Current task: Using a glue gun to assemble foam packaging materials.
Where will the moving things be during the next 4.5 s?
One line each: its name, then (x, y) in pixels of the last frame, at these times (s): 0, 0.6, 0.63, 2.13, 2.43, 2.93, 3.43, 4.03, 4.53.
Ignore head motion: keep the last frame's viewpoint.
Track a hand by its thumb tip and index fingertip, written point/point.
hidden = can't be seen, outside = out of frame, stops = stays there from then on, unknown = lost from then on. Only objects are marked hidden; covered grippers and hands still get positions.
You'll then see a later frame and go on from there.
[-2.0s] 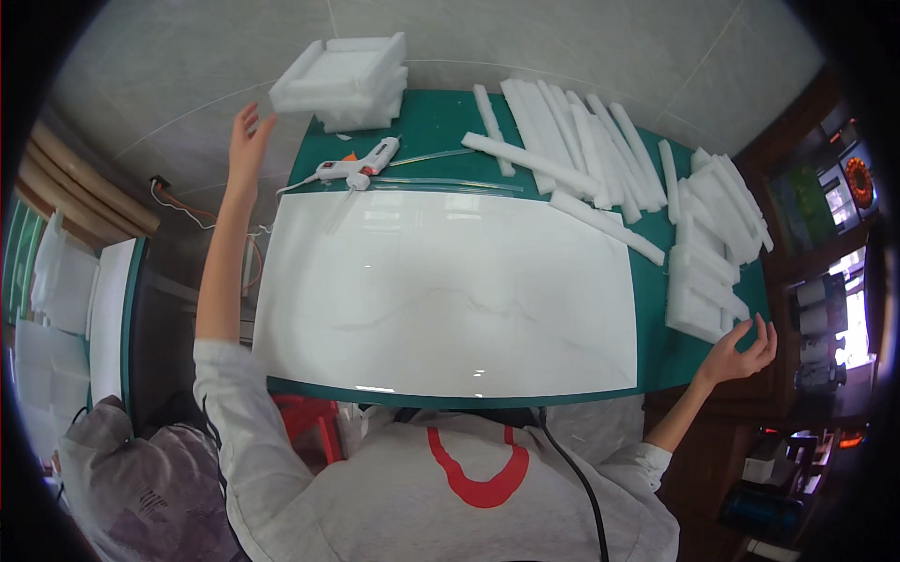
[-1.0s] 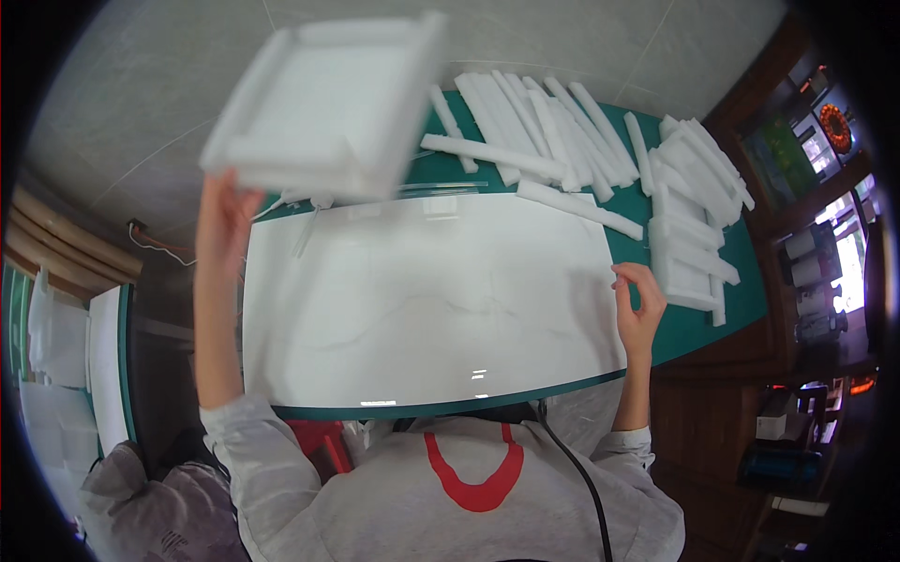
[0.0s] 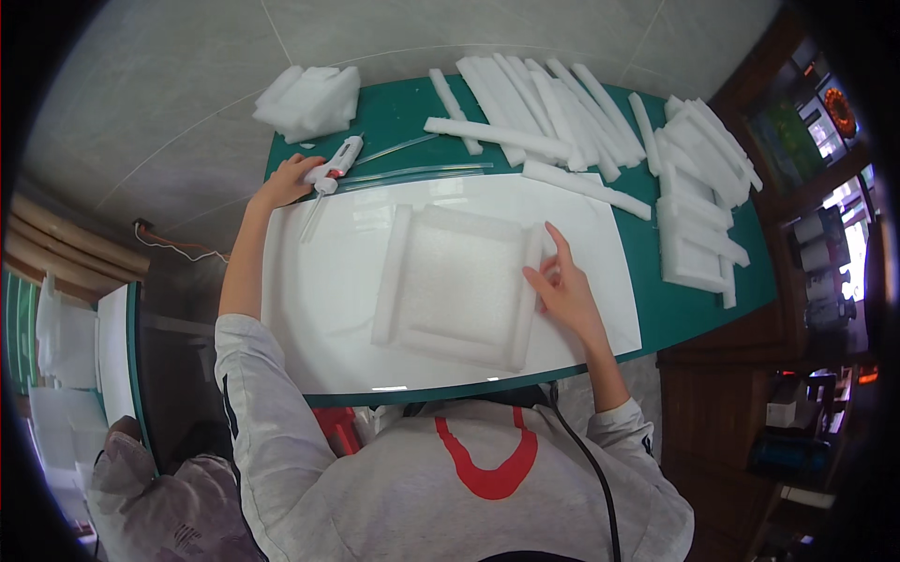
white hot glue gun: (333, 164) (312, 165) (312, 167) (280, 193) (282, 203) (294, 204) (300, 209) (301, 214) (310, 262)
long white foam strip: hidden hidden hidden (554, 119) (551, 115) (524, 128) (448, 253) (456, 267) (514, 205)
left hand: (308, 191)/(323, 160) (287, 195)/(293, 166) (288, 194)/(294, 165) (271, 217)/(267, 197) (275, 228)/(269, 208) (284, 231)/(279, 207) (289, 236)/(287, 209) (289, 239)/(286, 213) (305, 280)/(302, 265)
right hand: (528, 274)/(550, 227) (528, 255)/(542, 219) (527, 255)/(542, 219) (491, 150)/(491, 148) (574, 151)/(583, 148) (549, 161)/(554, 153) (554, 279)/(548, 269) (536, 307)/(525, 290) (552, 282)/(557, 249)

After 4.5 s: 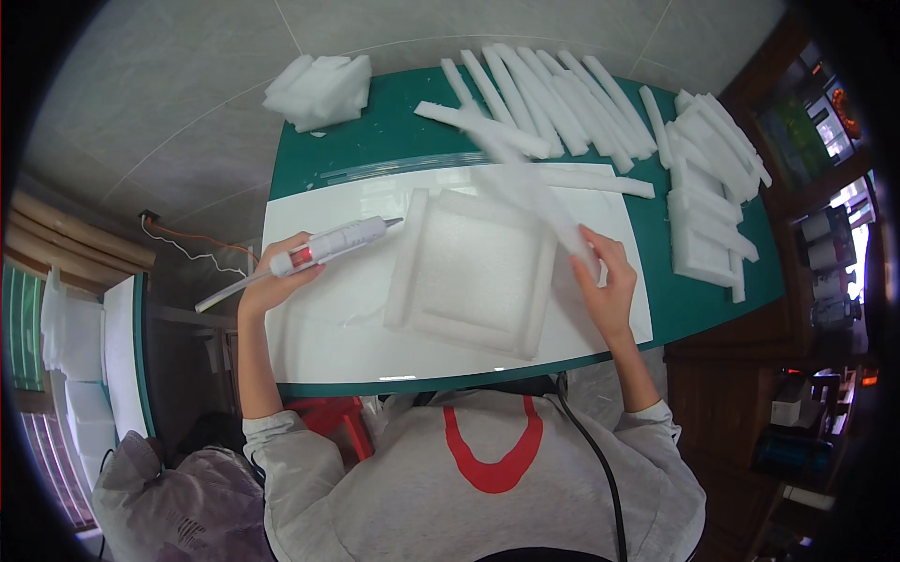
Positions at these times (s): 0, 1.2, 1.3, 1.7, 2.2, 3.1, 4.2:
square white foam tray: (471, 273) (471, 273) (471, 273) (471, 273) (465, 270) (411, 198) (414, 200)
white hot glue gun: (329, 247) (327, 254) (327, 255) (326, 251) (279, 264) (281, 273) (289, 235)
long white foam strip: (532, 190) (575, 169) (579, 167) (628, 167) (372, 150) (497, 138) (511, 145)
left hand: (322, 268)/(320, 253) (320, 269)/(314, 258) (321, 268)/(315, 259) (317, 266)/(312, 254) (280, 284)/(280, 273) (279, 295)/(281, 283) (288, 259)/(286, 259)
right hand: (570, 266)/(575, 234) (585, 264)/(598, 234) (581, 260)/(597, 225) (579, 245)/(586, 206) (433, 196)/(416, 177) (477, 208)/(497, 185) (484, 218)/(504, 204)

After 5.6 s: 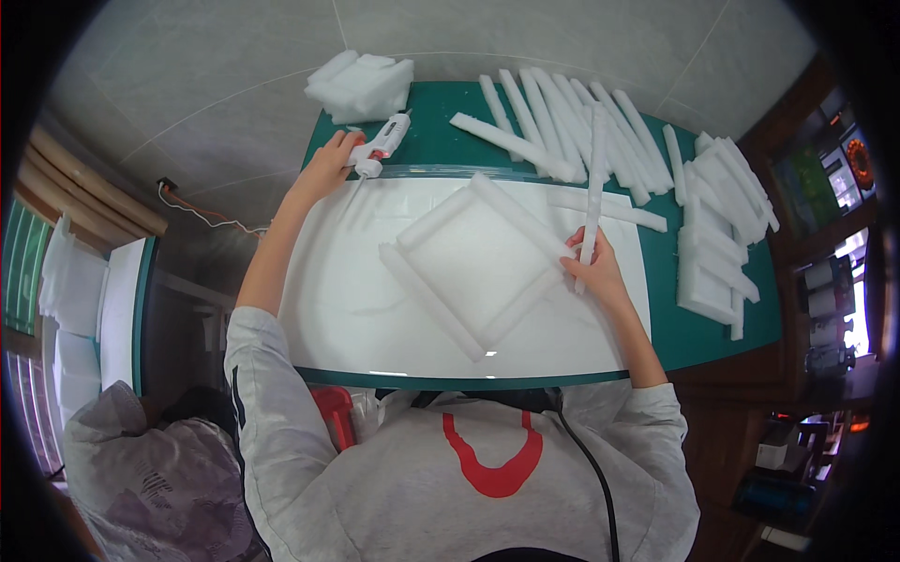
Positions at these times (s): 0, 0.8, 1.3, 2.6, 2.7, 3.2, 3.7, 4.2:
square white foam tray: (478, 264) (481, 263) (480, 263) (483, 264) (486, 266) (501, 266) stops
long white foam strip: (595, 192) (585, 157) (578, 182) (561, 172) (545, 195) (501, 248) stops
left hand: (346, 164)/(363, 137) (337, 166)/(371, 137) (378, 250)/(385, 238) (398, 282)/(398, 274) (401, 276)/(400, 267) (396, 284)/(401, 266) (435, 323)/(442, 308) (442, 324)/(453, 308)
right hand: (562, 262)/(573, 239) (557, 228)/(565, 207) (605, 246)/(615, 209) (630, 224)/(633, 195) (620, 220)/(618, 192) (567, 214)/(549, 202) (558, 218)/(539, 208) (559, 218)/(540, 207)

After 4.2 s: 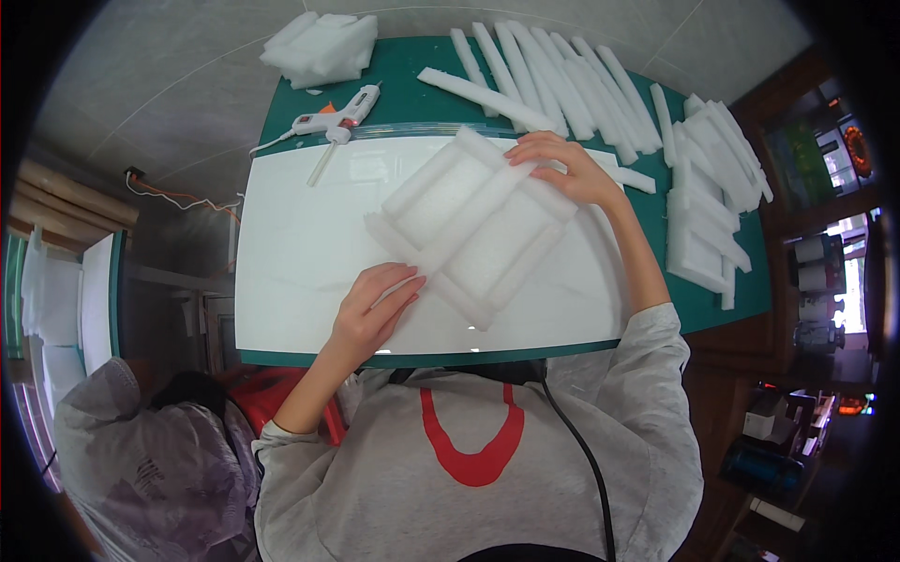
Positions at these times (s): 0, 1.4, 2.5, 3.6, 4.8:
square white foam tray: (472, 226) (472, 227) (471, 227) (437, 253) (436, 254)
long white foam strip: (474, 215) (478, 213) (477, 213) (447, 247) (438, 249)
left hand: (409, 295)/(419, 279) (408, 306)/(432, 274) (419, 282)/(422, 256) (360, 236)/(356, 225) (356, 238)/(370, 229)
right hand: (535, 176)/(514, 165) (528, 169)/(517, 160) (523, 157)/(539, 145) (524, 239)/(547, 241) (523, 267)/(509, 246)

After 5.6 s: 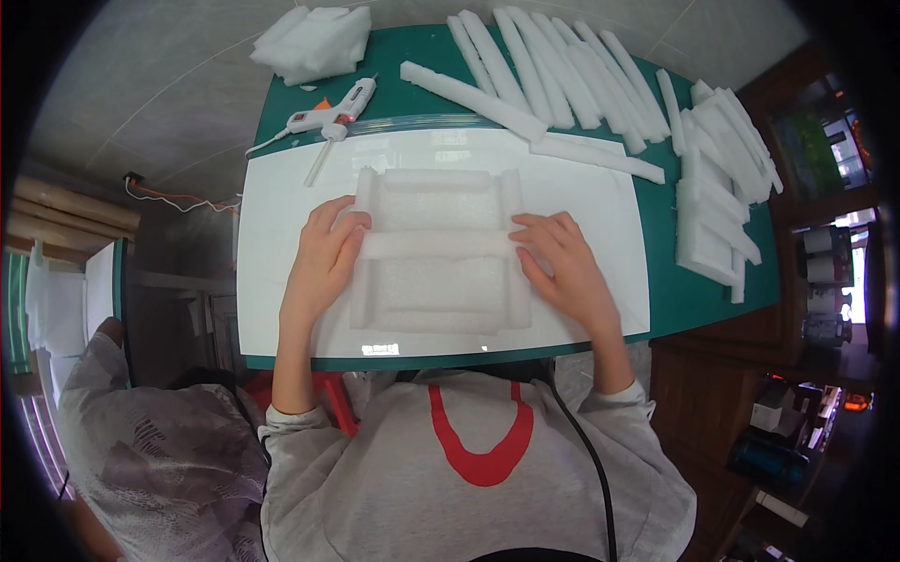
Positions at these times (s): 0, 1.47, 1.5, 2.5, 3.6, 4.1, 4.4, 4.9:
left hand: (358, 234)/(365, 227) (354, 229)/(363, 230) (351, 228)/(363, 230) (355, 243)/(362, 229) (361, 265)/(369, 247) (408, 292)/(406, 244) (416, 294)/(405, 247) (406, 290)/(407, 244)
right hand: (527, 254)/(515, 234) (523, 248)/(507, 240) (524, 247)/(507, 241) (523, 250)/(507, 243) (527, 256)/(519, 244) (527, 258)/(507, 233) (531, 263)/(506, 245) (547, 274)/(534, 267)

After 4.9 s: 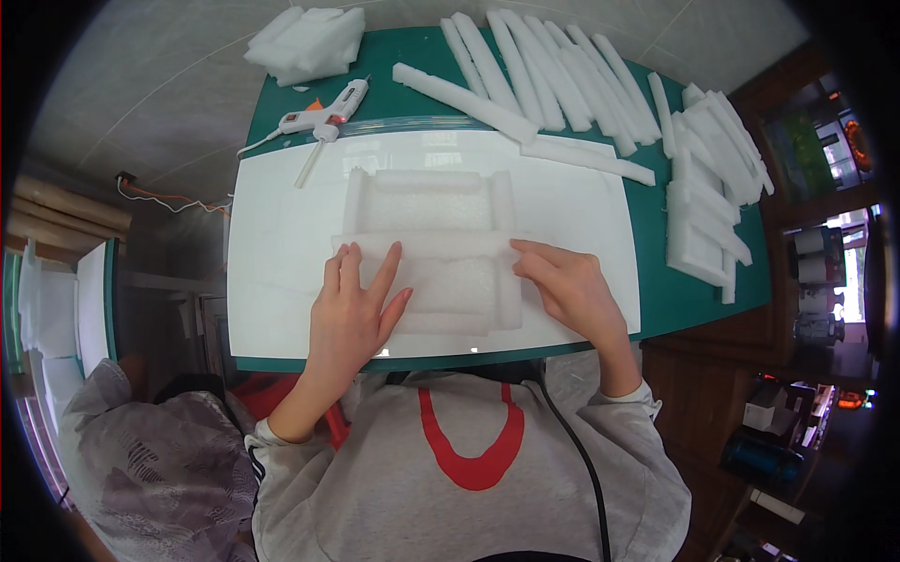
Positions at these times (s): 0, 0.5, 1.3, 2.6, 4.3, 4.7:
left hand: (396, 291)/(396, 244) (398, 290)/(393, 249) (395, 289)/(394, 248) (373, 279)/(367, 247) (352, 279)/(365, 248) (353, 279)/(366, 247)
right hand: (536, 275)/(523, 268) (571, 236)/(571, 241) (677, 233)/(680, 200) (535, 276)/(515, 253) (504, 280)/(497, 248) unknown

